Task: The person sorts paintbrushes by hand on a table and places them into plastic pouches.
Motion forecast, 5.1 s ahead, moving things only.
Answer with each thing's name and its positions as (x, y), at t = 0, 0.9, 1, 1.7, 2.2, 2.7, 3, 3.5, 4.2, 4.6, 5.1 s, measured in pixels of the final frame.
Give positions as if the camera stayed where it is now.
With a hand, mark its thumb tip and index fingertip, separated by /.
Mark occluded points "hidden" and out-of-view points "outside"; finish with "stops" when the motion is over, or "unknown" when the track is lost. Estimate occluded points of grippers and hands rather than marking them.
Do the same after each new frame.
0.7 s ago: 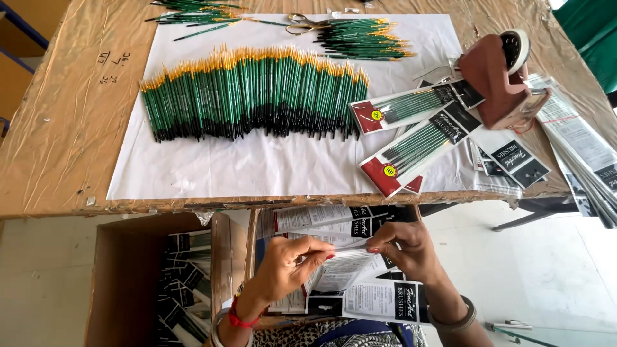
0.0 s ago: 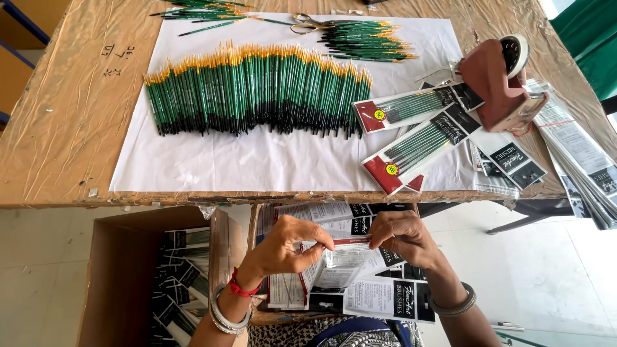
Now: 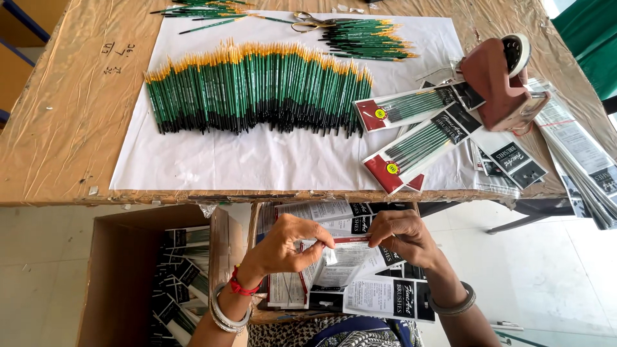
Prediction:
clear plastic pouch of paintbrushes: (344, 261) (477, 267) (473, 196) (424, 124) stops
clear plastic pouch of paintbrushes: (372, 261) (372, 261) (372, 261) (338, 234) (352, 269) (363, 276) (388, 264) (354, 266) (358, 264) (348, 265) (490, 225)
left hand: (319, 246)/(329, 247) (292, 228)/(300, 213) (288, 229)/(294, 216) (340, 280)/(303, 238) (349, 242)/(353, 232) (369, 246)/(378, 233) (377, 258)/(386, 243) (348, 244)/(351, 236) (335, 246)/(346, 243) (336, 237)/(334, 227) (298, 223)/(305, 215)
right hand: (378, 243)/(374, 247) (437, 250)/(424, 231) (467, 191)/(471, 172) (332, 266)/(331, 221) (352, 286)/(352, 275) (376, 247)/(371, 224) (459, 230)/(457, 222) (388, 248)/(386, 243) (395, 239)/(388, 240) (377, 234)/(383, 227) (462, 201)/(455, 180)

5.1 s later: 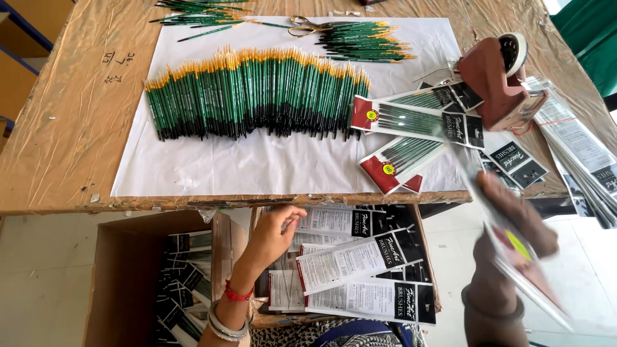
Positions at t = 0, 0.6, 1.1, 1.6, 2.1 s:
clear plastic pouch of paintbrushes: (501, 227) (434, 131) stops
clear plastic pouch of paintbrushes: (361, 260) (339, 249) (362, 264) (383, 322) (412, 301)
left hand: (302, 223)/(309, 215) (327, 254)/(330, 252) (335, 240)/(329, 210) (371, 240)/(379, 235) (380, 270)/(391, 254)
right hand: (472, 202)/(464, 180) (337, 239)/(329, 226) (356, 261)/(352, 253) (388, 247)/(387, 228) (496, 238)/(490, 233)

